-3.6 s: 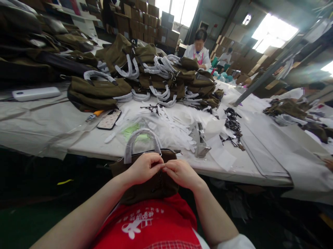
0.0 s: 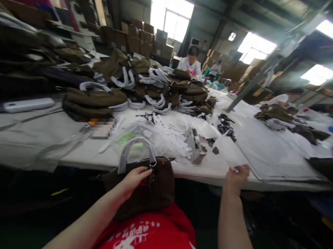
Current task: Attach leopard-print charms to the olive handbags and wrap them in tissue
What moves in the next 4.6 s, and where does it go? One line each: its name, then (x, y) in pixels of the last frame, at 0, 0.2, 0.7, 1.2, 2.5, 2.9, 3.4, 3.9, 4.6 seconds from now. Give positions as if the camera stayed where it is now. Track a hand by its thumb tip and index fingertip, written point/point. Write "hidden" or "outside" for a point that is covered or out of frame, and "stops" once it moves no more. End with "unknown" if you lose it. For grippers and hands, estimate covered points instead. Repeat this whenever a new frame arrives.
olive handbag with wrapped handles: (143, 190) (140, 191) (139, 194) (137, 193) (136, 192) (135, 193) (135, 193) (136, 193) (137, 191)
leopard-print charm with cord: (151, 177) (148, 176) (142, 171) (147, 175) (143, 174) (142, 172) (143, 169) (142, 174) (142, 189)
white tissue sheet: (201, 172) (195, 175) (172, 197) (151, 195) (137, 197) (139, 198) (135, 199) (137, 197) (135, 202)
left hand: (154, 171)/(152, 173) (151, 168)/(151, 170) (147, 163)/(150, 167) (151, 167)/(151, 167) (144, 163)/(143, 161) (144, 163)/(147, 166) (140, 163)/(144, 167) (147, 166)/(147, 164) (146, 170)/(149, 165)

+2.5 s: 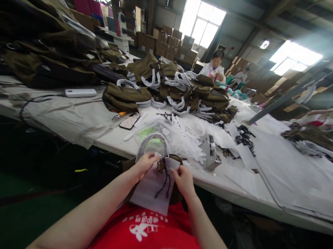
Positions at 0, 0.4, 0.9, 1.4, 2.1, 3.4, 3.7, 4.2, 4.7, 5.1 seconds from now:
leopard-print charm with cord: (161, 166) (161, 164) (162, 162) (161, 166) (159, 180) hidden (162, 172) (161, 172) (162, 177) (162, 180)
white tissue sheet: (155, 185) (158, 185) (154, 186) (155, 185) (152, 189) (157, 191) (159, 189) (157, 191) (157, 193) (158, 194)
left hand: (163, 157)/(161, 155) (163, 157)/(164, 160) (159, 156)/(162, 160) (165, 160)/(165, 159) (163, 164)/(165, 160) (167, 167)/(167, 165) (165, 164)/(165, 163) (161, 169)/(163, 166) (168, 156)/(166, 159) (164, 164)/(165, 156)
right hand: (172, 169)/(174, 174) (169, 168)/(171, 159) (166, 169)/(159, 160) (174, 168)/(175, 163) (162, 161)/(163, 166) (165, 156)/(166, 166) (166, 156)/(167, 167) (165, 158)/(166, 167) (166, 159)/(167, 168) (169, 158)/(167, 168)

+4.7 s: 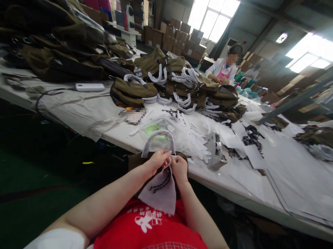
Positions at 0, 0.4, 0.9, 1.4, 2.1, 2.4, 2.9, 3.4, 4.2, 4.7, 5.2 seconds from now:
olive handbag with wrapped handles: (157, 177) (157, 177) (157, 174) (158, 175) (158, 174) (158, 174) (158, 174) (157, 170) (159, 174) stops
leopard-print charm with cord: (166, 173) (166, 175) (165, 175) (156, 175) (158, 177) hidden hidden hidden hidden hidden (158, 180)
white tissue sheet: (161, 188) (162, 189) (160, 187) (154, 180) (157, 180) (157, 180) (157, 179) (158, 176) (159, 177) (158, 181) (157, 182)
left hand: (173, 153)/(171, 156) (168, 161)/(169, 152) (173, 161)/(172, 165) (172, 162)/(171, 162) (173, 163)/(172, 161) (174, 162)/(172, 160) (172, 160)/(170, 162) (173, 161)/(170, 163) (172, 160)/(171, 161) (172, 162)/(170, 163) (174, 163)/(172, 165)
right hand: (170, 156)/(172, 164) (174, 155)/(171, 164) (172, 154)/(169, 160) (174, 157)/(172, 156) (174, 152)/(172, 155) (171, 153)/(171, 157) (191, 152)/(192, 150) (225, 156)/(223, 158) (202, 166)/(201, 170) (169, 155)/(174, 165) (172, 156)/(172, 163)

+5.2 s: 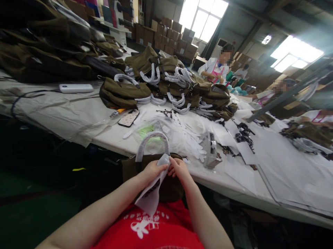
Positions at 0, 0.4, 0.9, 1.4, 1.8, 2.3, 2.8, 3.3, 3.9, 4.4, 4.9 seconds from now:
olive handbag with wrapped handles: (154, 180) (153, 179) (153, 179) (152, 178) (153, 178) (153, 179) (154, 172) (153, 174) (152, 180) stops
leopard-print charm with cord: (155, 184) (157, 177) hidden hidden hidden hidden hidden hidden hidden hidden hidden
white tissue sheet: (153, 187) (151, 188) (151, 180) (154, 174) (156, 172) (149, 184) (157, 175) (155, 177) (153, 183) (151, 182) (149, 184)
left hand: (170, 165)/(168, 167) (160, 165)/(161, 173) (154, 176)/(155, 162) (158, 178)/(162, 164) (158, 184)/(165, 173) (160, 174)/(159, 177) (164, 174)/(160, 176) (163, 175)/(159, 176) (162, 176)/(161, 177) (158, 175)/(159, 177) (156, 174)/(155, 176)
right hand: (168, 158)/(168, 165) (163, 171)/(163, 177) (157, 168)/(157, 174) (158, 164)/(160, 172) (158, 163)/(159, 169) (161, 165)/(161, 170) (221, 154)/(218, 158) (221, 163)/(219, 166) (173, 170)/(173, 174) (160, 173)/(162, 179) (155, 172)/(155, 172)

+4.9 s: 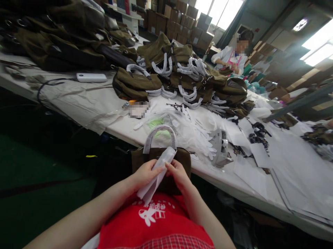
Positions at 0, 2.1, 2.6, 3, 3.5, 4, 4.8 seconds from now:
olive handbag with wrapped handles: (161, 170) (158, 164) (162, 165) (165, 167) (170, 169) (166, 171) (166, 170)
white tissue sheet: (157, 175) hidden hidden hidden (171, 175) (170, 174) (169, 172)
right hand: (164, 164)/(163, 164) (185, 159)/(190, 151) (235, 160)/(234, 158) (235, 155)/(232, 156) (230, 161)/(228, 165) (203, 170)/(203, 174) (165, 179)/(172, 188)

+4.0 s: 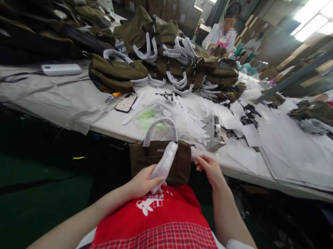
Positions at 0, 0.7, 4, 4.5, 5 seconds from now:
olive handbag with wrapped handles: (160, 163) (160, 163) hidden (255, 151) (255, 151)
white tissue sheet: (164, 166) (163, 164) hidden hidden (272, 172)
olive handbag with wrapped handles: (118, 71) (118, 71) (110, 59) (138, 103) (173, 153)
left hand: (165, 179)/(163, 174) (163, 179)/(165, 172) (97, 44)/(100, 48) (123, 112)/(128, 110) unknown
right hand: (197, 158)/(197, 161) (159, 172)/(168, 179) unknown

